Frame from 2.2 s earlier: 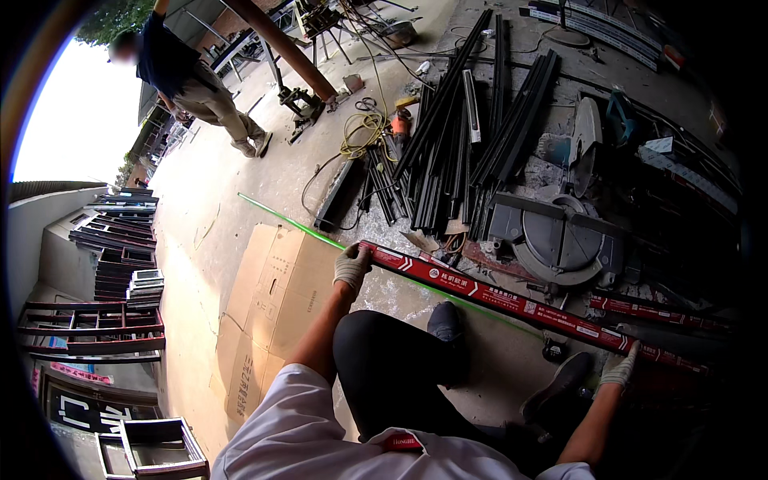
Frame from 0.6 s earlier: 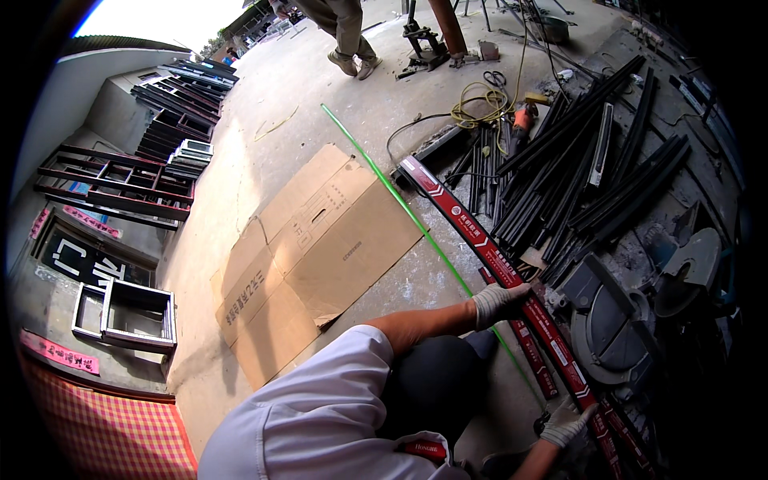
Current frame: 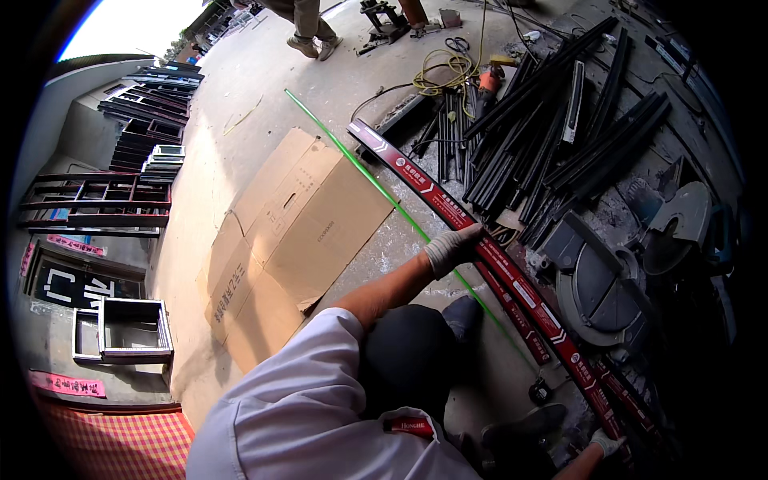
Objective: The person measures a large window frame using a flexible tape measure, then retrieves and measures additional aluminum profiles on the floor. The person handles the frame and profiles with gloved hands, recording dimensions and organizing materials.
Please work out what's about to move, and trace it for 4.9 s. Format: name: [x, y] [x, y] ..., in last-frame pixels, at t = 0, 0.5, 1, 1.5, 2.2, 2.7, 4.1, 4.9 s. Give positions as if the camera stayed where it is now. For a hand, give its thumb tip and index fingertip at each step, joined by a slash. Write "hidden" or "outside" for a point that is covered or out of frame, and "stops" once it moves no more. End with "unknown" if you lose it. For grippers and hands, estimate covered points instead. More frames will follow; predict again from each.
long aluminum profile with red film: [528, 294] [487, 248] [465, 222] [512, 252] [527, 255] [487, 217] [483, 206] [529, 248]
left hand: [482, 232]/[491, 238] [448, 203]/[461, 209] [417, 177]/[426, 184] [404, 154]/[411, 157] [471, 197]/[475, 205] [453, 176]/[455, 185] [488, 201]/[492, 209] [486, 205]/[488, 210]
right hand: [629, 432]/[625, 429] [636, 423]/[635, 415] [646, 421]/[644, 418] [650, 400]/[649, 391] [600, 313]/[592, 306] [641, 368]/[635, 362] [619, 338]/[612, 333] [599, 305]/[591, 302]

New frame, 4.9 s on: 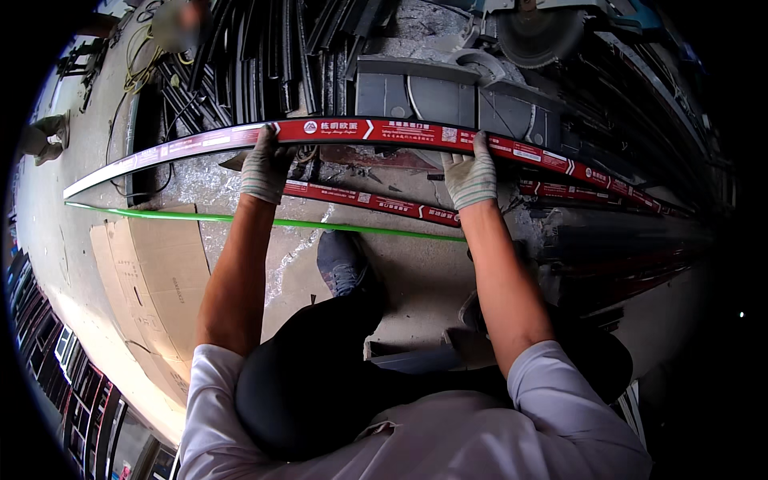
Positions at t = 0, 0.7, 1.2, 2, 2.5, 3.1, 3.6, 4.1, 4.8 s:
long aluminum profile with red film: [348, 130] [388, 113] [268, 123] [277, 118] [359, 118] [307, 115] [251, 120] [182, 136] [182, 136]
green tape measure: [306, 224] [306, 224] [306, 224] [306, 224] [306, 224] [281, 229] [272, 221] [281, 197] [267, 165]
left hand: [266, 128]/[274, 129] [202, 128]/[211, 129] [234, 116]/[247, 117] [233, 115]/[246, 116] [212, 122]/[223, 120] [193, 121]/[199, 123] [203, 118]/[212, 122] [193, 173]/[186, 180] [176, 178]/[184, 170]
right hand: [484, 132]/[471, 130] [566, 143]/[551, 140] [542, 147]/[526, 146] [509, 138]/[493, 153] [500, 174]/[495, 178] [468, 263]/[481, 234] [482, 267]/[483, 234] [529, 252]/[521, 227] [579, 230]/[570, 198]

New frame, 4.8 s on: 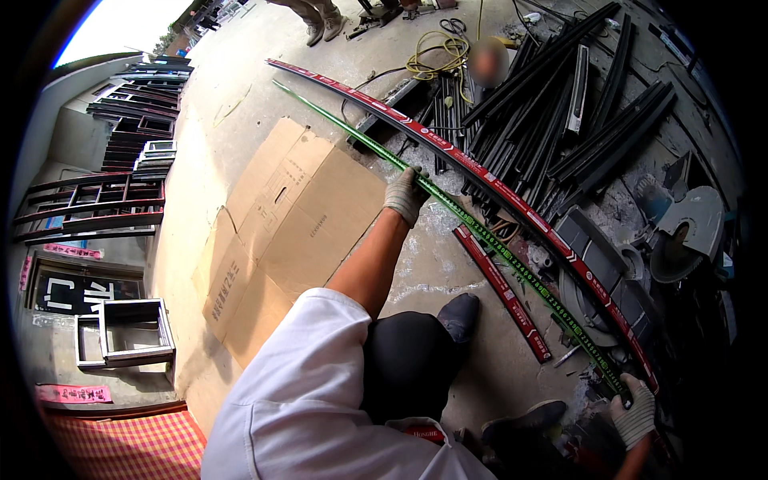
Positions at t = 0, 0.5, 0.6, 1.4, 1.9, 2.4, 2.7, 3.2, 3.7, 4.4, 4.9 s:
green tape measure: [462, 216] [461, 172] [462, 173] [460, 171] [457, 170] [456, 170] [455, 168] [456, 168] [455, 167] [475, 199] [505, 220]
left hand: [411, 166]/[419, 167] [424, 137]/[429, 136] [426, 135]/[431, 135] [424, 129]/[427, 128] [422, 130]/[425, 129] [420, 129]/[423, 128] [418, 129]/[422, 128] [419, 128]/[423, 128] [419, 126]/[422, 127] [426, 135]/[423, 140] [529, 235]/[546, 211]
right hand: [619, 401]/[627, 377] [631, 388]/[636, 364] [631, 386]/[636, 363] [622, 362]/[624, 342] [624, 350]/[623, 332] [618, 338]/[617, 320] [615, 329]/[613, 313] [611, 323]/[608, 307] [608, 321]/[606, 305] [599, 314]/[599, 302] [596, 311]/[598, 297]

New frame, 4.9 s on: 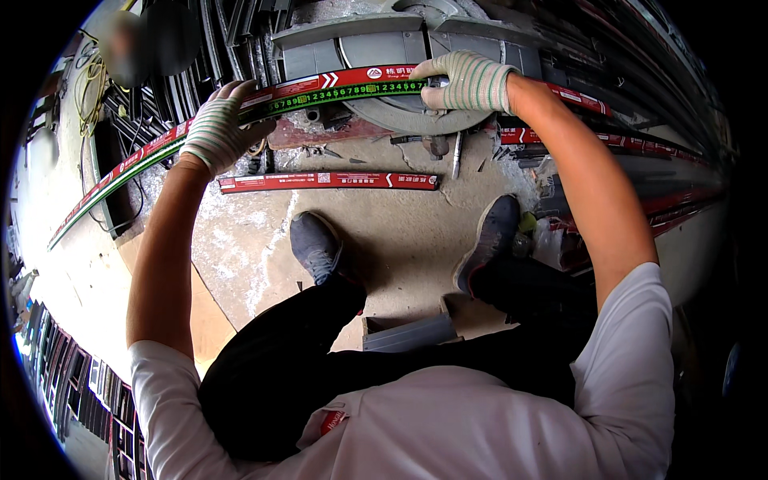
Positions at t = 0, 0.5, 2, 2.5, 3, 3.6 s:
green tape measure: [282, 104] [294, 101] [306, 98] [303, 100] stops
right hand: [427, 99]/[418, 79] [426, 99]/[417, 80] [466, 82]/[479, 81] [461, 83]/[472, 77] stops

